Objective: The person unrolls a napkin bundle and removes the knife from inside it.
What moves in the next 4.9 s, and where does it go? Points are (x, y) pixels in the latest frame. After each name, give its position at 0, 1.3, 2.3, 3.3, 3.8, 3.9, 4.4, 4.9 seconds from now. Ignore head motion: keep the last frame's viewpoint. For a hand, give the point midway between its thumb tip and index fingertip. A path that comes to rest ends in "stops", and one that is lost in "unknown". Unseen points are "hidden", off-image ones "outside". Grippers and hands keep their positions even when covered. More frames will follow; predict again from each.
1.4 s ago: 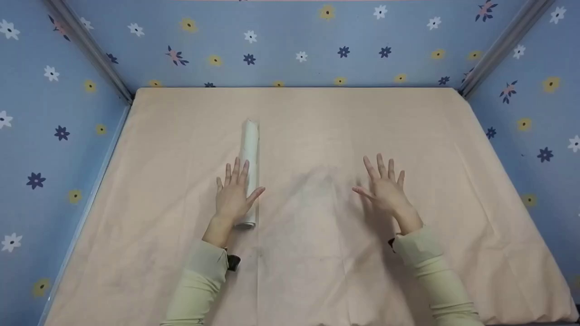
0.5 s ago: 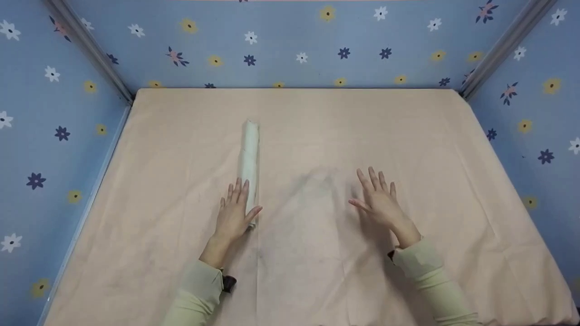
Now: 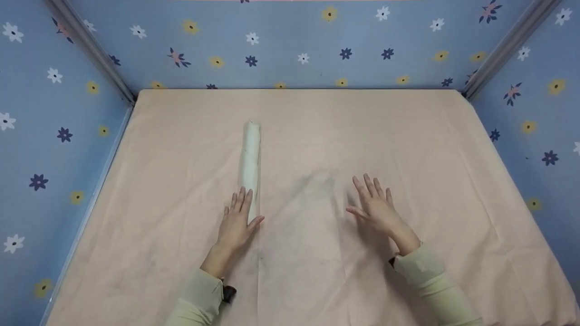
left hand: (251, 199) (247, 203) (239, 200) (228, 199) (225, 200) (225, 201) (227, 206) (225, 206)

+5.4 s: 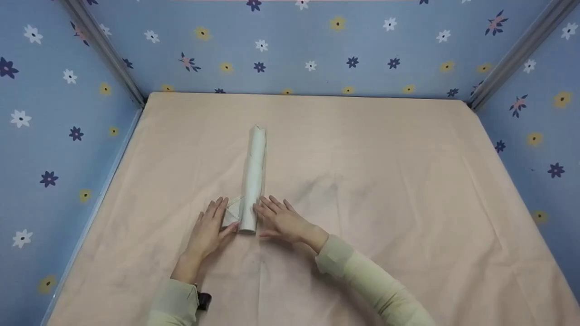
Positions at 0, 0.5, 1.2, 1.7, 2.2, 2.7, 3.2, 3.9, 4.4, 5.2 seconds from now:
left hand: (226, 207) (217, 206) (206, 206) (214, 217) (222, 222) (225, 225) (227, 225) stops

